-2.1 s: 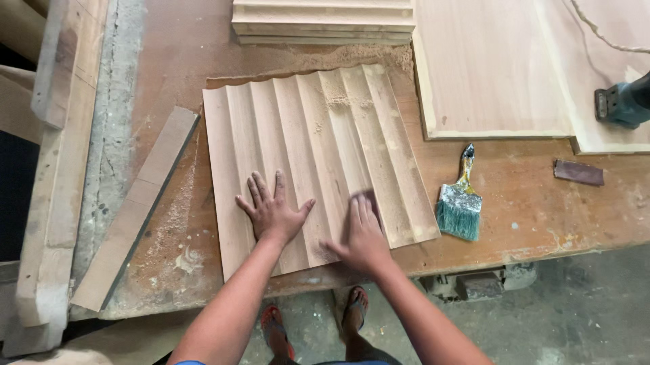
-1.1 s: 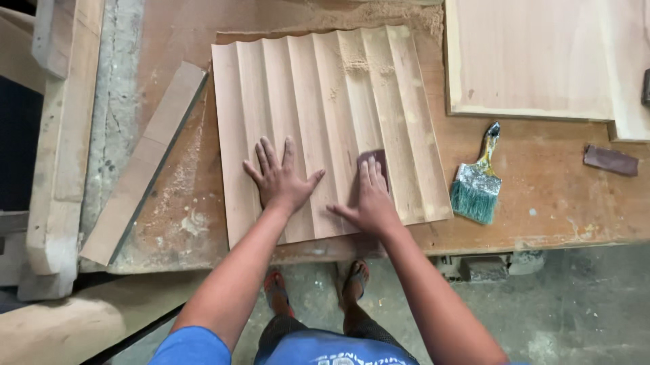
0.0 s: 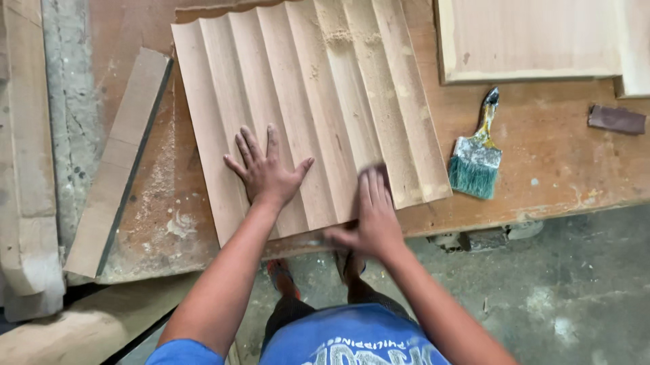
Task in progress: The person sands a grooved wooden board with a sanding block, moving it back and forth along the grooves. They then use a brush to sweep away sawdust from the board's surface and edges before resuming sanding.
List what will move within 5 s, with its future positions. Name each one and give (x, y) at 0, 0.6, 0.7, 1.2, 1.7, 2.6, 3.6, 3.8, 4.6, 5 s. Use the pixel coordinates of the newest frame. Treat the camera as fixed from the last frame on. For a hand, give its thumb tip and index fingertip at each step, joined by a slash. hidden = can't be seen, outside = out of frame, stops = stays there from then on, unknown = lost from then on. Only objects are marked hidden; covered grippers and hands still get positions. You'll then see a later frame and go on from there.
dark maroon sandpaper block: (374, 177) (361, 122) (370, 161) (360, 123) (360, 121) (368, 159) (353, 106) (365, 145) (415, 99) (407, 152)
left hand: (312, 164)/(272, 129) (312, 165)/(272, 129) (313, 166)/(273, 130) (313, 163)/(271, 128) (313, 163)/(271, 125) (313, 162)/(271, 126) (311, 161)/(270, 125) (312, 161)/(270, 124) (360, 221)/(352, 180) (360, 245)/(348, 195)
right hand: (323, 242)/(363, 175) (311, 181)/(350, 125) (325, 224)/(359, 159) (331, 176)/(352, 126) (329, 187)/(350, 126) (341, 232)/(358, 163) (321, 173)/(344, 105) (338, 218)/(355, 146) (423, 94)/(419, 85) (426, 150)/(422, 139)

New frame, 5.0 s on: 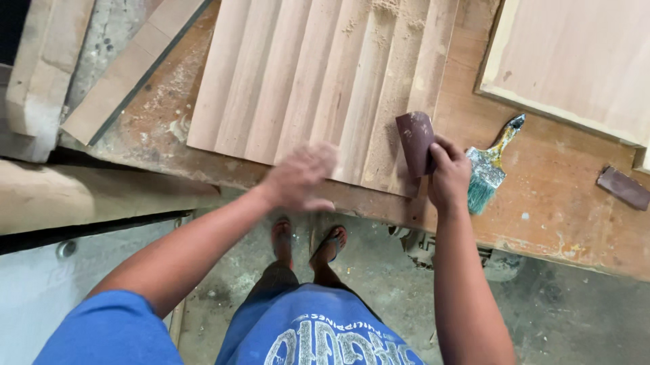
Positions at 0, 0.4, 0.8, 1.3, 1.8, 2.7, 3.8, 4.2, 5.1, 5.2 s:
dark maroon sandpaper block: (416, 143) (410, 193) (348, 193) (336, 166) (340, 182) (359, 140) (353, 181) (355, 170) (360, 147) (365, 129)
left hand: (339, 210)/(346, 160) (337, 175)/(363, 136) (341, 216)/(352, 186) (352, 191)/(341, 159) (381, 238)/(348, 181) (400, 202)/(366, 138) (392, 227)/(362, 167) (391, 226)/(363, 168) (402, 203)/(365, 141) (408, 183)/(371, 127)
right hand: (434, 146)/(435, 135) (422, 201)/(426, 194) (359, 210)/(360, 203) (421, 139)/(434, 124) (400, 113)/(427, 92) (402, 108)/(434, 85) (398, 120)/(428, 96) stops

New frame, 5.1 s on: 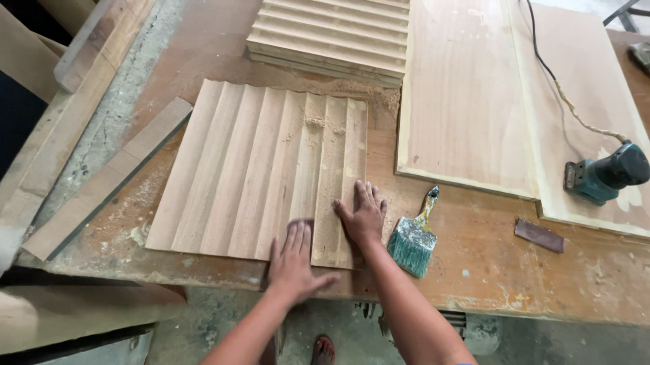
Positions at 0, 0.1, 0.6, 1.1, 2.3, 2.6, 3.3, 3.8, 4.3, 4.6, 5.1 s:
dark maroon sandpaper block: (301, 230) (302, 214) (301, 231) (300, 240) (298, 238) (302, 199) (299, 231) (304, 198) (306, 191) (303, 214) (307, 187)
left hand: (344, 276)/(305, 225) (345, 256)/(309, 212) (342, 281)/(310, 230) (342, 290)/(305, 238) (341, 289)/(305, 239) (343, 245)/(310, 199) (342, 286)/(309, 227) (347, 241)/(312, 195) (349, 233)/(313, 189) (343, 262)/(311, 211) (349, 229)/(315, 184)

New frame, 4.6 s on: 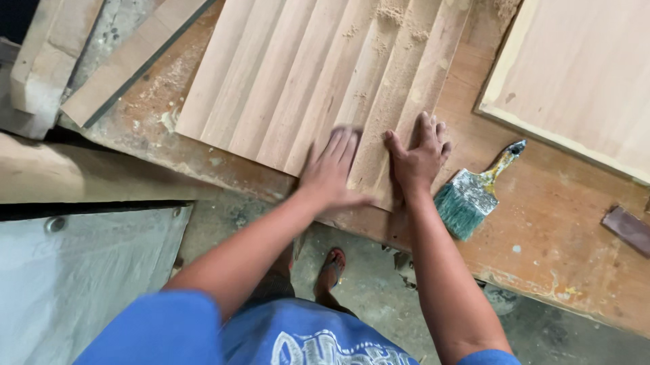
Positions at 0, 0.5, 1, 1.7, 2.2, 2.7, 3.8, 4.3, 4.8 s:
dark maroon sandpaper block: (346, 139) (358, 107) (358, 110) (331, 189) (328, 236) (375, 207) (334, 154) (329, 163) (328, 169)
left hand: (379, 205)/(356, 137) (395, 170)/(369, 105) (399, 167)/(368, 110) (326, 223)/(339, 193) (332, 184)/(346, 153) (306, 179)/(345, 161) (316, 111)/(310, 70) stops
right hand: (384, 133)/(424, 113) (388, 134)/(424, 115) (387, 134)/(424, 114) (390, 136)/(435, 110) (333, 246)/(336, 244) (375, 221)/(391, 201) (269, 189)/(328, 153) (268, 202)/(322, 163) (265, 204)/(322, 169)

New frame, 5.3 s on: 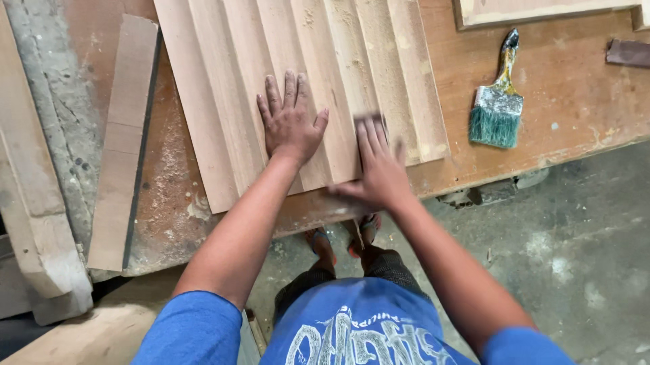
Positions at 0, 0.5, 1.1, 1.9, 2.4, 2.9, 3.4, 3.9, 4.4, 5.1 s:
dark maroon sandpaper block: (370, 126) (360, 94) (374, 149) (362, 102) (368, 136) (373, 154) (372, 144) (368, 109) (356, 73) (368, 134)
right hand: (324, 190)/(361, 121) (324, 147)/(352, 93) (337, 215)/(364, 151) (330, 167)/(352, 103) (334, 199)/(358, 137) (342, 221)/(366, 161) (332, 204)/(361, 146) (331, 166)/(355, 108) (319, 134)/(344, 70) (331, 196)/(358, 136)

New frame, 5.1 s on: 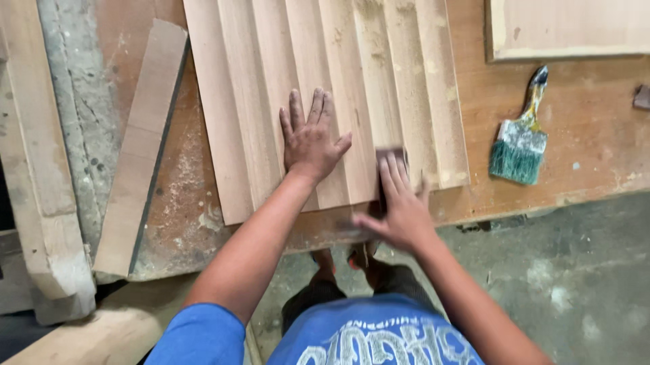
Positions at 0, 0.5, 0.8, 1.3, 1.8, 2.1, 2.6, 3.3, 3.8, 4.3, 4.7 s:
dark maroon sandpaper block: (391, 161) (393, 175) (379, 78) (382, 99) (387, 122) (383, 83) (381, 72) (395, 182) (412, 57) (637, 132) (637, 132)
paintbrush with green bristles: (521, 136) (521, 136) (521, 136) (521, 136) (521, 136) (521, 136) (521, 136) (521, 136) (521, 136) (524, 135) (510, 116)
left hand: (350, 138)/(328, 96) (349, 138)/(328, 95) (350, 133)/(328, 93) (348, 139)/(329, 96) (349, 138)/(330, 96) (344, 140)/(329, 98) (356, 135)/(329, 93) (351, 133)/(329, 93) (337, 133)/(317, 104) (258, 210)/(217, 199) (257, 207)/(215, 198)
right hand: (347, 220)/(380, 162) (352, 241)/(383, 178) (329, 126)/(370, 73) (338, 157)/(371, 97) (347, 183)/(373, 120) (337, 139)/(368, 79) (330, 121)/(370, 68) (354, 234)/(387, 178) (402, 64)/(399, 61) (515, 153)/(547, 125) (517, 122)/(525, 114)

